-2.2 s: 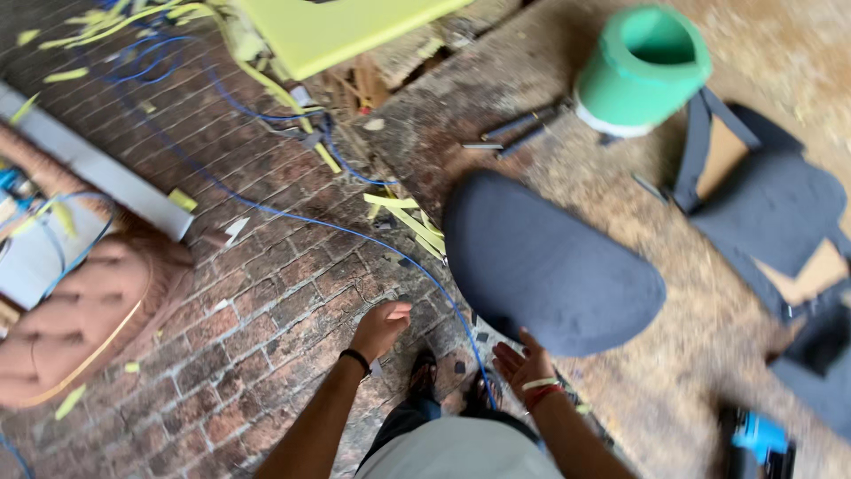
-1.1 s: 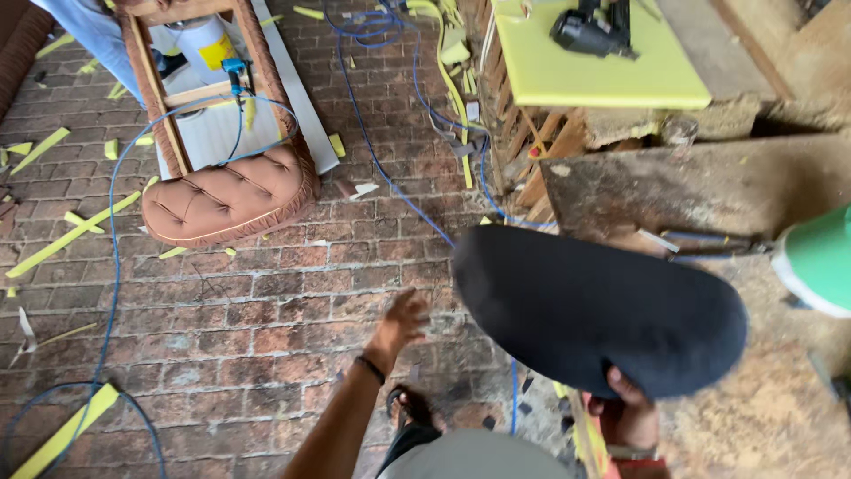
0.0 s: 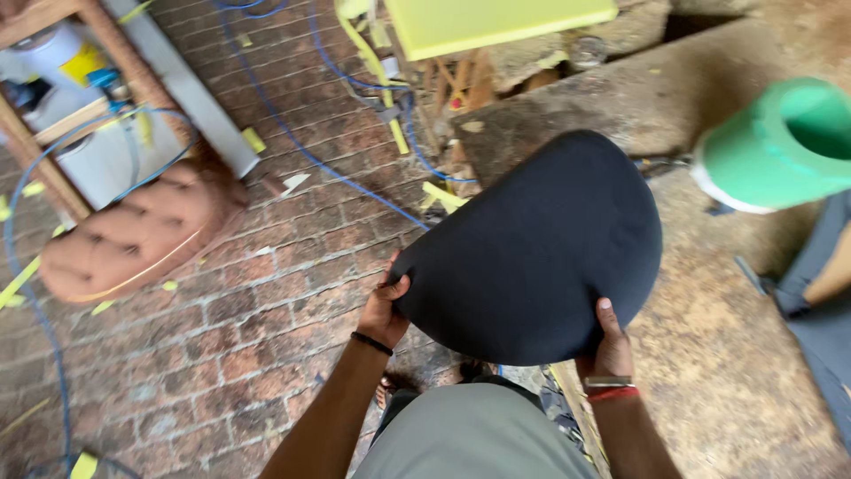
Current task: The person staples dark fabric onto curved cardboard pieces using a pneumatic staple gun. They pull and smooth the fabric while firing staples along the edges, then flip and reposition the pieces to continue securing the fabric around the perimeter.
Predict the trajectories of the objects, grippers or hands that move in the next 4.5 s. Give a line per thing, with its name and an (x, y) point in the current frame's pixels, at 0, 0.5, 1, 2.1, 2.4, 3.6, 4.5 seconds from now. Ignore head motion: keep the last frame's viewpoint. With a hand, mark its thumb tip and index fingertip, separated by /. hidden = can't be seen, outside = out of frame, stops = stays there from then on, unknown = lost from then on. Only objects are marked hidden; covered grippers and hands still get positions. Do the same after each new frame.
dark oval upholstered cushion: (539, 255) (635, 295) (652, 277) stops
left hand: (408, 279)/(402, 252) (522, 290)/(516, 267) (459, 113)/(490, 87) (327, 232)/(348, 215) (321, 127)/(359, 106) (280, 249)/(301, 240) (476, 437)/(489, 432)
right hand: (602, 299)/(593, 283) (727, 350)/(694, 358) (581, 266)/(589, 262) (429, 241)/(426, 240) (438, 193)/(436, 194) (428, 315)/(432, 306) outside

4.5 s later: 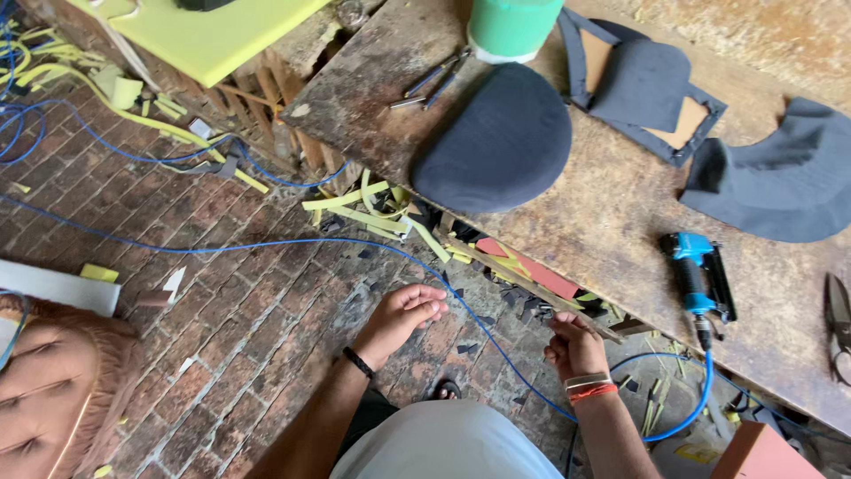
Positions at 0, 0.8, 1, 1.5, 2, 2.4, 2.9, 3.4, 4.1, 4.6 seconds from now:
dark oval upholstered cushion: (497, 141) (494, 166) (495, 177) (608, 132) (656, 75) (662, 70) (687, 72) stops
curved cardboard piece with dark fabric: (778, 180) (778, 180) (778, 180) (778, 180) (778, 180) (778, 180) (819, 188) (848, 168) (556, 213) (552, 204)
left hand: (436, 304)/(444, 297) (457, 166)/(431, 147) (441, 158)/(417, 168) (538, 97)/(531, 89) (618, 141)/(659, 109) (611, 147)/(646, 103) (711, 229)/(693, 208) (777, 191)/(748, 202) (446, 179)/(425, 166) (434, 196)/(414, 195)
right hand: (553, 322)/(558, 320) (527, 201)/(552, 197) (524, 195)/(552, 206) (631, 187)/(621, 191) (640, 183)/(640, 183) (664, 231)/(723, 216) (730, 239)/(770, 259) (803, 219)/(765, 225) (591, 275)/(588, 289) (567, 262)/(581, 268)

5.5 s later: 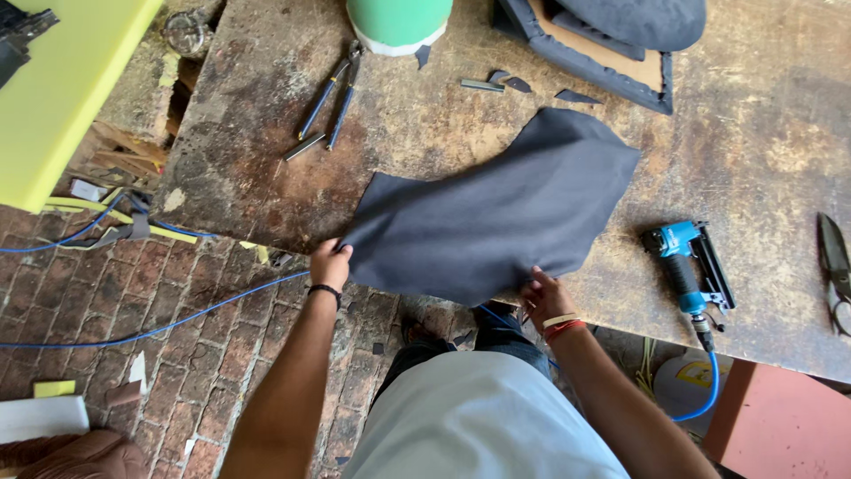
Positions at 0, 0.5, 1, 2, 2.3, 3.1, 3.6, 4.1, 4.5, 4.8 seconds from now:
curved cardboard piece with dark fabric: (489, 220) (486, 228) (490, 223) (488, 218) (495, 209) (492, 210) (481, 218) (490, 227) (505, 228) (497, 227)
left hand: (356, 232)/(348, 228) (346, 226)/(343, 239) (365, 242)/(341, 219) (506, 289)/(493, 263) (490, 272)/(489, 274) (488, 261)/(486, 252) (341, 230)/(321, 255) (344, 250)/(334, 247) (383, 229)/(366, 204) (500, 276)/(483, 229)
right hand: (530, 252)/(530, 266) (524, 265)/(527, 264) (549, 254)/(550, 253) (602, 151)/(601, 154) (618, 135)/(619, 136) (515, 205)/(509, 178) (505, 244)/(499, 199) (494, 247)/(513, 201) (490, 277)/(492, 240) (503, 287)/(503, 249)

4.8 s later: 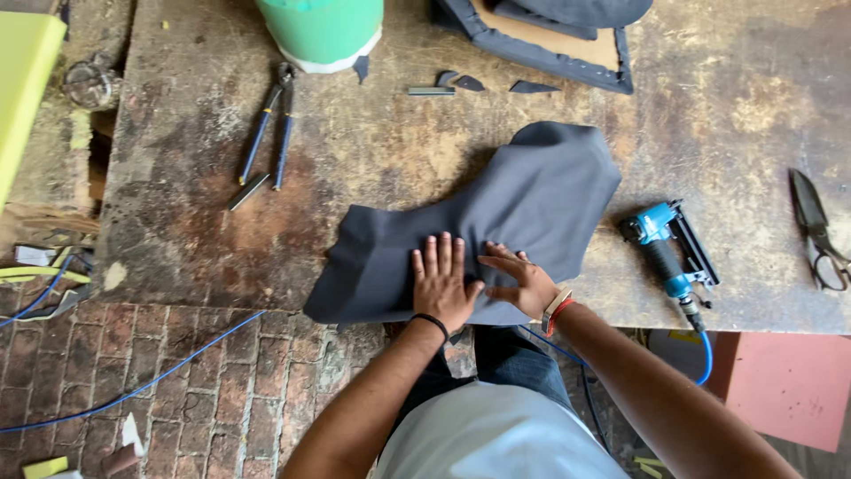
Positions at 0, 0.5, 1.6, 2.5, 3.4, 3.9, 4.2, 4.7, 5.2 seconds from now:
curved cardboard piece with dark fabric: (472, 239) (472, 239) (485, 247) (437, 201) (428, 198) (424, 202) (424, 198) (427, 188) (423, 191)
blue pneumatic staple gun: (669, 253) (669, 253) (669, 253) (649, 223) (358, 239) (340, 242) (349, 235) (343, 233) (316, 258)
left hand: (482, 283)/(456, 237) (486, 266)/(465, 232) (330, 259)/(307, 274) (309, 260)/(279, 275) (299, 267)/(313, 277) (296, 264)/(304, 266) (300, 264)/(305, 267) (362, 264)/(338, 258) (376, 257)/(348, 257)
right hand: (485, 295)/(480, 254) (482, 266)/(472, 225) (574, 122)/(563, 129) (611, 246)/(649, 209) (396, 241)/(403, 222) (385, 237)/(399, 234) (389, 238)/(400, 231) (378, 234)/(389, 226) (348, 254)/(362, 253)

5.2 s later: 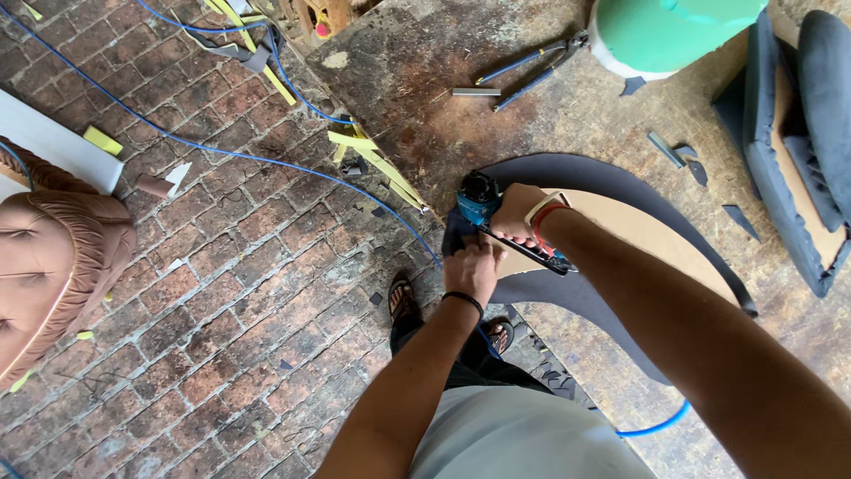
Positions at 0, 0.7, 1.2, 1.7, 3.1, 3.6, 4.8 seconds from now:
curved cardboard piece with dark fabric: (598, 239) (598, 269) (590, 273) (567, 264) (568, 266) (578, 266) (562, 266)
blue pneumatic staple gun: (495, 213) (669, 335) (753, 448) (731, 450) (734, 439) (706, 391) (732, 439)
left hand: (506, 250)/(483, 229) (489, 275)/(483, 274) (629, 349)/(639, 337) (654, 360)/(680, 320) (663, 336)/(637, 335) (677, 343)/(653, 345) (665, 323)/(642, 327)
right hand: (504, 230)/(514, 239) (639, 346)/(680, 319) (720, 430)/(775, 430) (692, 332)/(684, 337) (690, 430)/(743, 442) (694, 403)/(697, 404) (626, 378)/(626, 382)

